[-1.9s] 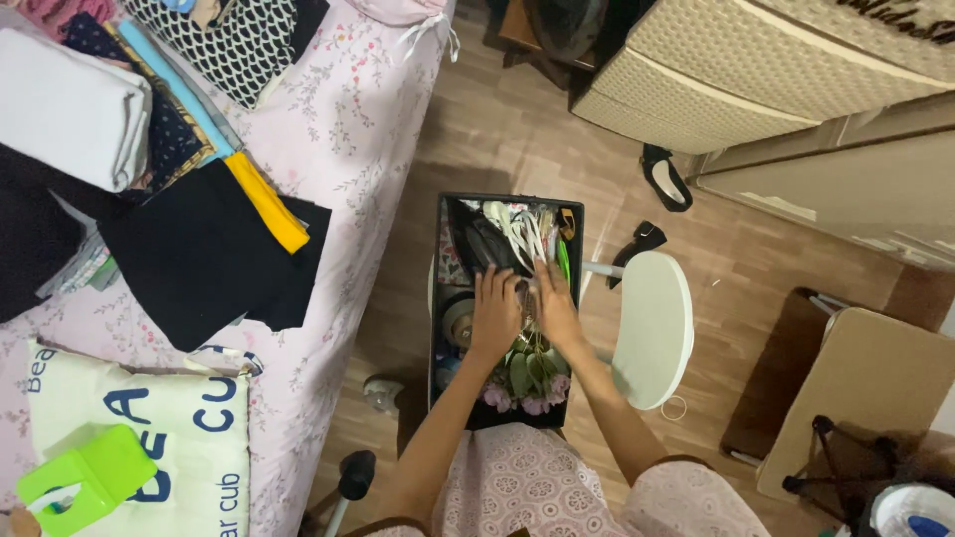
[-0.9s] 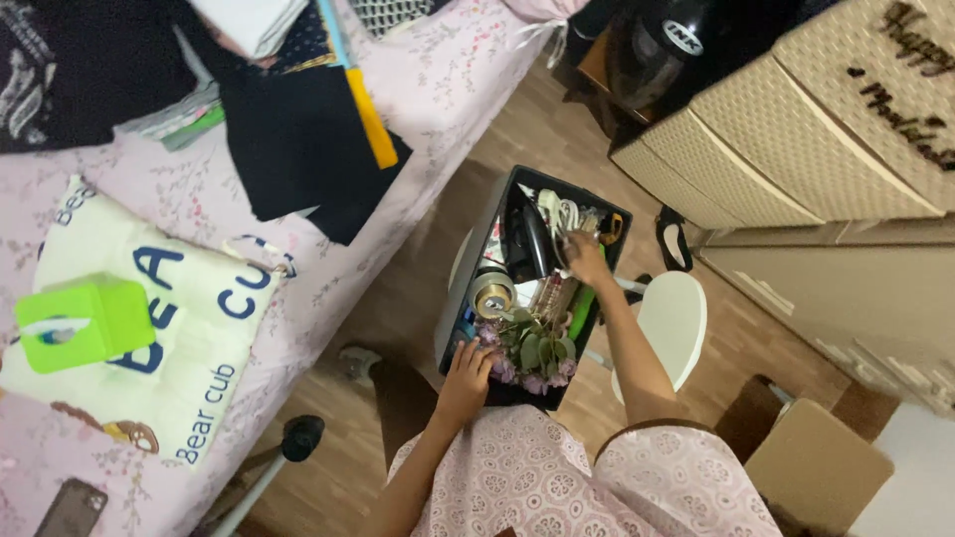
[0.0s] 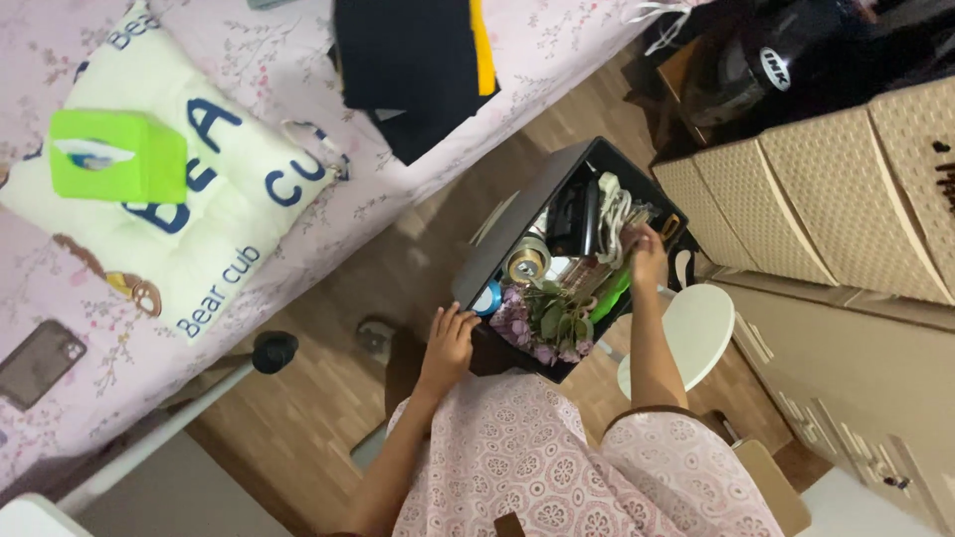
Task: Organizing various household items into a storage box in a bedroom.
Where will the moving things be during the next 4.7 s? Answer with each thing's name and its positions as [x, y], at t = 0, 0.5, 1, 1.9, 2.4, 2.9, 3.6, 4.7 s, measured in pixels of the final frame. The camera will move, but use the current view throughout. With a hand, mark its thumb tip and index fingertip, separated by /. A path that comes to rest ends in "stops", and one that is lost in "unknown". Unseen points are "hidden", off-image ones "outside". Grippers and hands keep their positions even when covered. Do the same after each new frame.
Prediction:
clear packet of wooden sticks: [609, 260] [517, 277] [496, 217] [578, 267] [575, 263] [576, 265] [575, 277] [592, 270]
left hand: [467, 336]/[476, 318] [254, 445]/[250, 427] [204, 517]/[193, 508] [547, 318]/[555, 297] [550, 313]/[557, 290] [553, 311]/[563, 295] [551, 323]/[563, 284] [578, 324]/[590, 302]
right hand: [643, 229]/[635, 222] [512, 284]/[510, 263] [481, 263]/[480, 242] [558, 288]/[567, 285] [562, 262]/[589, 254] [568, 271]/[600, 252] [570, 239]/[594, 239] [592, 260]/[596, 239]

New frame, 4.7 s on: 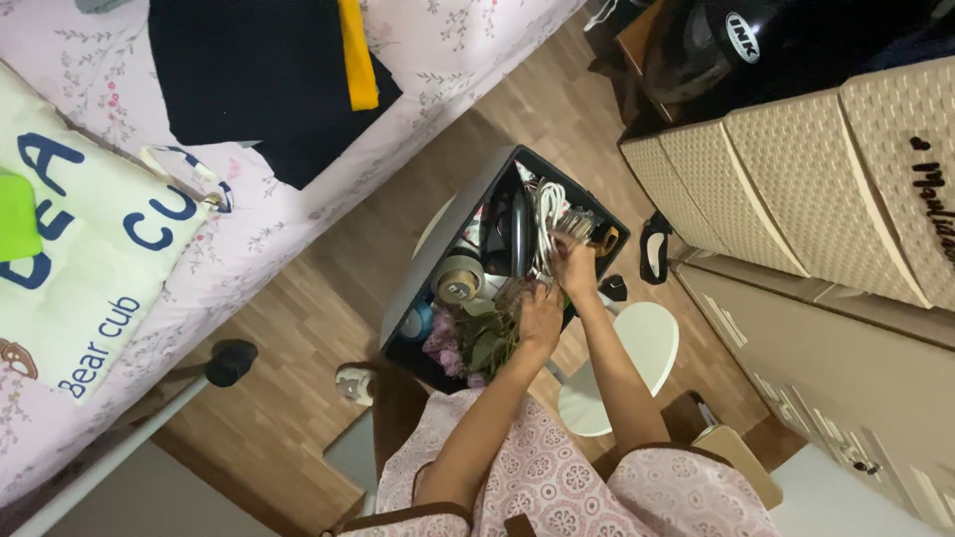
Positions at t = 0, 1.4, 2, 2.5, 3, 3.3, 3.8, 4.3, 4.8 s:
black plastic plant pot: [230, 362] [230, 362] [230, 362] [230, 362] [32, 506] [54, 531] outside [180, 493] [181, 379]
clear packet of wooden sticks: [552, 261] hidden hidden hidden hidden hidden [314, 258] stops
left hand: [549, 317]/[555, 291] outside outside outside outside outside outside outside/[109, 501] [176, 438]/[161, 415]
right hand: [552, 252]/[551, 230] [288, 373]/[267, 361] outside [48, 530]/outside [39, 500]/[27, 487] [44, 519]/[69, 495] outside [204, 498]/[232, 427] [189, 407]/[207, 336]

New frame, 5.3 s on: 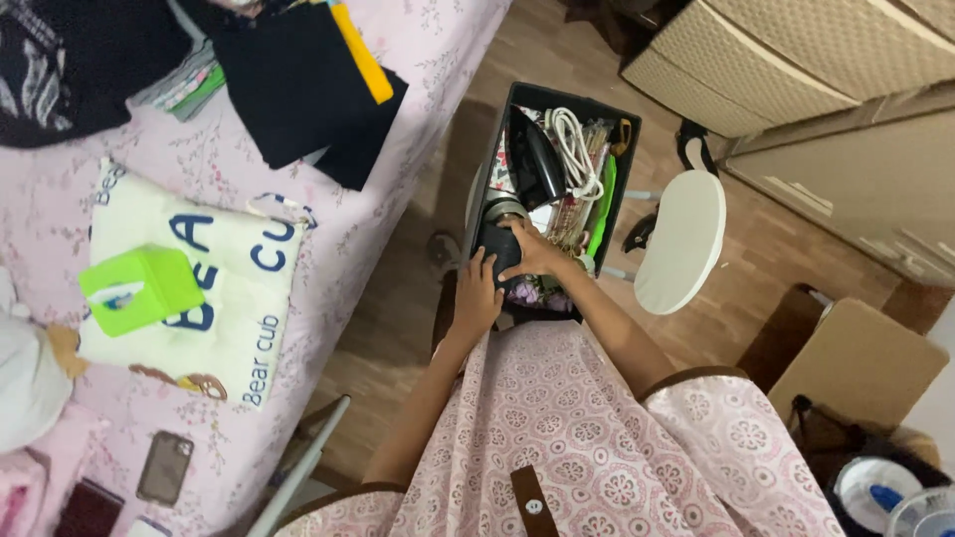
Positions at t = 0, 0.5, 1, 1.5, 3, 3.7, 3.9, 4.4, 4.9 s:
black plastic plant pot: [498, 251] [502, 260] [497, 257] [483, 254] [565, 364] [571, 360] [571, 356] [559, 361] [556, 359]
black iron with white cord: [534, 158] [534, 158] [534, 158] [534, 158] [489, 244] [493, 240] stops
bunch of purple artificial flowers: [540, 289] [550, 274] [561, 264] [535, 341] stops
left hand: [502, 287]/[492, 255] [502, 294]/[520, 238] [497, 297]/[478, 242] [477, 297]/[449, 260] [510, 255]/[479, 237] [506, 250]/[487, 233] [507, 250]/[493, 239] [508, 252]/[485, 234] [516, 249]/[499, 238]
right hand: [499, 282]/[499, 223] [559, 278]/[582, 250] [544, 281]/[553, 254] [496, 270]/[503, 220] [584, 386]/[577, 377] [590, 381]/[591, 372] [590, 378]/[590, 369] [574, 380]/[588, 368] [564, 379]/[595, 365]

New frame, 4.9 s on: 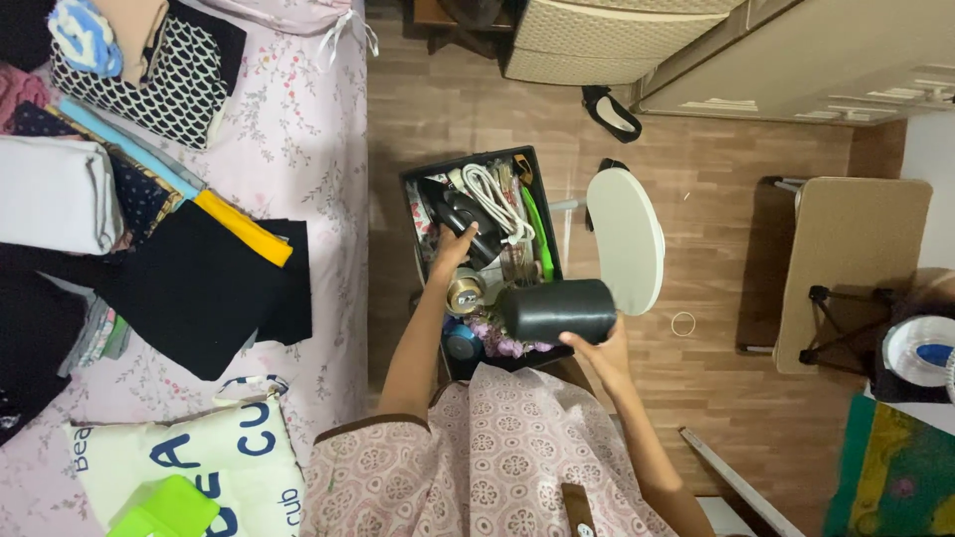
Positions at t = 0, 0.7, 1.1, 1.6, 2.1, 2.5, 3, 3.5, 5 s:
black plastic plant pot: [558, 312] [503, 336] [448, 284] stops
black iron with white cord: [461, 221] [461, 231] [462, 229] [452, 216] [455, 218] [454, 230] [463, 234] [477, 224] [487, 209]
silver metal can: [466, 292] [466, 292] [466, 292] hidden hidden hidden hidden hidden [449, 240]
left hand: [476, 223]/[458, 218] [462, 238]/[428, 223] [464, 238]/[440, 222] [462, 230]/[446, 218] [457, 233]/[441, 217] [460, 244]/[436, 233] [467, 250]/[439, 241] [470, 248]/[452, 220] [469, 239]/[468, 235]
right hand: [566, 334]/[593, 306] [504, 371]/[519, 325] [483, 270]/[495, 252] [490, 208]/[497, 184] [485, 219]/[494, 199] [467, 210]/[479, 183] [459, 202]/[483, 179] [514, 219]/[529, 209] [472, 225]/[496, 195]

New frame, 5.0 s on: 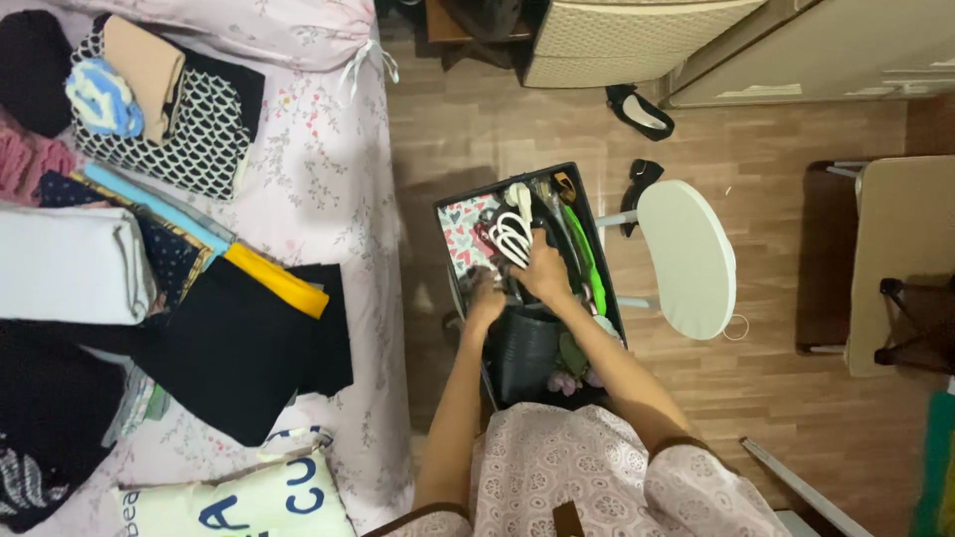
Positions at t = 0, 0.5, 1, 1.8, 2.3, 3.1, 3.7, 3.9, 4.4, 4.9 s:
black iron with white cord: [525, 254] [515, 249] [501, 239] [486, 232] [522, 223] [463, 233] [460, 246] stops
left hand: [500, 278]/[498, 273] [508, 308]/[504, 305] [495, 320]/[487, 293] [513, 297]/[487, 291] [517, 302]/[480, 286] [512, 310]/[486, 295] [514, 320]/[485, 307] stops
right hand: [509, 270]/[533, 238] [515, 255]/[526, 227] [510, 243]/[521, 222] [498, 233]/[504, 212] [538, 231]/[546, 210] [460, 231]/[468, 201] [454, 242]/[461, 212] [463, 240]/[473, 223] [456, 244]/[459, 226] [460, 246]/[485, 215]

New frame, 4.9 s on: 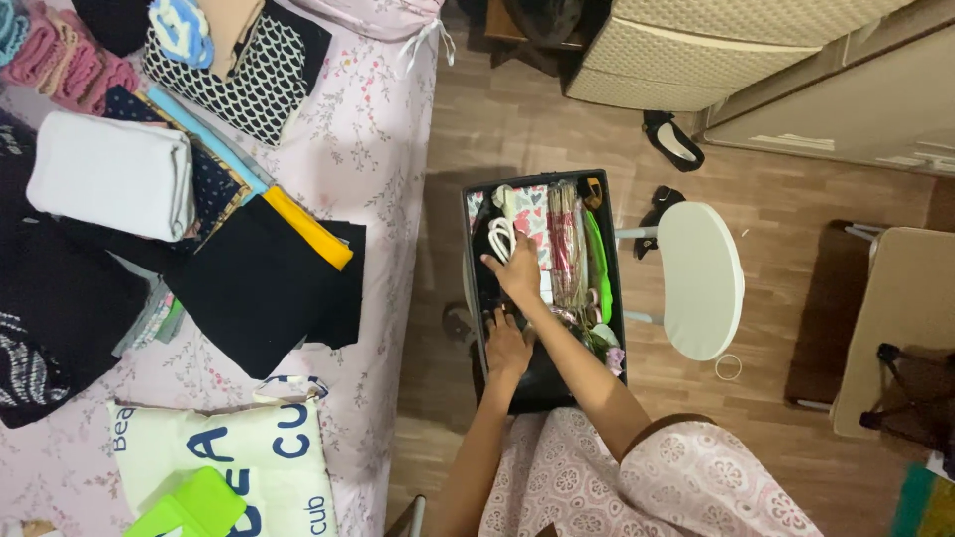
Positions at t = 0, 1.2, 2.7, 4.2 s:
black plastic plant pot: [546, 373] [546, 373] [546, 373] [493, 256]
black iron with white cord: [495, 257] [519, 254] [536, 255] [535, 245]
right hand: [489, 254]/[515, 227] [518, 250]/[536, 227] [548, 257]/[578, 222] [498, 294]/[492, 222]

